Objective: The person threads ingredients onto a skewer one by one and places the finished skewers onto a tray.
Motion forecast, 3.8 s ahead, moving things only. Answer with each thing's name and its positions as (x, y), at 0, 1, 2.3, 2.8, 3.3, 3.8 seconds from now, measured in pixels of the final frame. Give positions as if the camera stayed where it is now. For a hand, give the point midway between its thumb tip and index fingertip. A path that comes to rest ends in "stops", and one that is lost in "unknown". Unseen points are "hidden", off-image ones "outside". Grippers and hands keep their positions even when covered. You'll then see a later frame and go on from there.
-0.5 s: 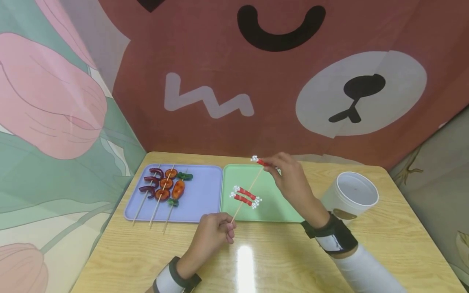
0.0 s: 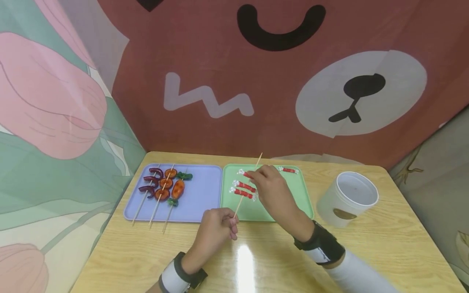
red roll with white ends: (248, 175) (240, 181) (247, 191) stops
red roll with white ends: (289, 170) hidden (272, 159) (261, 162) (261, 162) (256, 164)
left hand: (239, 224) (229, 224) (232, 231) stops
right hand: (252, 178) (275, 157) (274, 161) (263, 164) (263, 165) (258, 167)

